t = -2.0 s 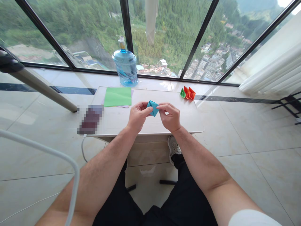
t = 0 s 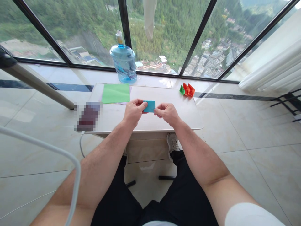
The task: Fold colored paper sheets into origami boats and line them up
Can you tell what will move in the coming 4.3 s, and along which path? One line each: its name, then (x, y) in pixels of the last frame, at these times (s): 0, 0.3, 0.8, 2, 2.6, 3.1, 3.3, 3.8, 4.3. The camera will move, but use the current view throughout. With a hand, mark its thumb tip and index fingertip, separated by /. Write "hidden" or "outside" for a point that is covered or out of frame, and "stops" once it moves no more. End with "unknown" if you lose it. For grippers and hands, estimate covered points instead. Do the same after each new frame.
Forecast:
left hand: (150, 103)/(146, 104) (152, 106)/(148, 101) (156, 110)/(151, 106) (150, 107)/(149, 106) (149, 107)/(146, 106) (152, 106)/(146, 103) (152, 105)/(146, 102) (153, 106)/(150, 108) (152, 102)/(151, 106)
right hand: (155, 110)/(157, 111) (154, 109)/(157, 107) (156, 110)/(158, 108) (156, 108)/(153, 106) (157, 109)/(155, 107) (155, 108)/(155, 104) (155, 106)/(156, 107) (155, 106)/(156, 110) (155, 106)/(158, 110)

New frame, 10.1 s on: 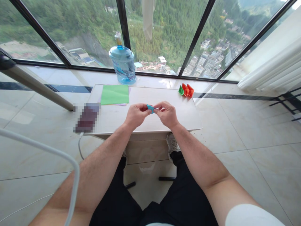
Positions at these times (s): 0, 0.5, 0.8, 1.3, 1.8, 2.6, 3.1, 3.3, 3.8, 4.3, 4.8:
left hand: (154, 111)/(154, 109) (154, 108)/(153, 105) (156, 107)/(155, 107) (159, 113)/(156, 105) (158, 113)/(155, 105) (156, 113)/(158, 105) (155, 111)/(153, 102) (155, 110)/(153, 102) (155, 107)/(151, 104) (151, 107)/(150, 103) (152, 107)/(149, 102)

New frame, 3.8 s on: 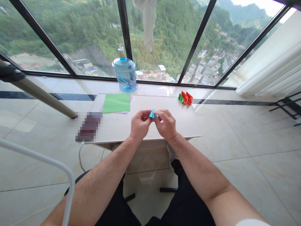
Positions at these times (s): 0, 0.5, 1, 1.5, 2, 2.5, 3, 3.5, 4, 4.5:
blue folded origami paper: (152, 115) (151, 115) (151, 115) (154, 113) (153, 115) (152, 115) (151, 116) (150, 114) (151, 120) (153, 122)
left hand: (156, 116)/(152, 112) (152, 115)/(151, 111) (153, 116)/(150, 111) (155, 115)/(151, 111) (152, 115)/(149, 110) (152, 114)/(151, 110) (153, 116)/(153, 111) (148, 113)/(149, 107) (153, 116)/(153, 113) (154, 119)/(151, 122)
right hand: (156, 117)/(153, 114) (153, 119)/(153, 115) (153, 119)/(153, 112) (154, 113)/(157, 110) (153, 116)/(155, 113) (153, 118)/(156, 119) (154, 117)/(156, 118) (152, 115)/(154, 116) (153, 118)/(155, 121) (155, 117)/(156, 122)

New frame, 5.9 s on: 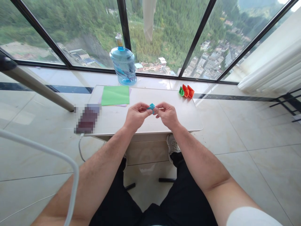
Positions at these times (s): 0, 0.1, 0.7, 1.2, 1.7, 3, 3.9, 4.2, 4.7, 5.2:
blue folded origami paper: (152, 109) (152, 110) (152, 108) (151, 110) (152, 111) (152, 112) (152, 109) (152, 110) (152, 114) (152, 118)
left hand: (156, 110)/(149, 109) (156, 111)/(150, 111) (155, 108)/(148, 105) (157, 113)/(153, 114) (157, 113)/(153, 116) (151, 110)/(151, 109) (154, 108)/(152, 104) (152, 107)/(151, 103) (150, 111)/(151, 113) (155, 113)/(152, 115)

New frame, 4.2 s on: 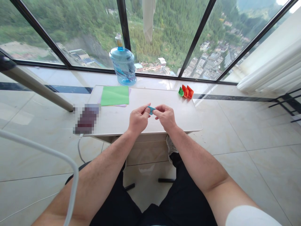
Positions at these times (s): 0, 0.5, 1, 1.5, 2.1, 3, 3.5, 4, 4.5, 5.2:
blue folded origami paper: (151, 110) (151, 114) (151, 118) (149, 116) (147, 110) (149, 109) (151, 109) (152, 108) stops
left hand: (151, 107)/(151, 103) (149, 112)/(151, 113) (154, 113)/(151, 115) (149, 110)/(148, 112) (145, 104)/(146, 105) (150, 108)/(147, 106) (153, 109)/(149, 107) (157, 111)/(151, 109) (152, 107)/(148, 106) (149, 106)/(144, 103)

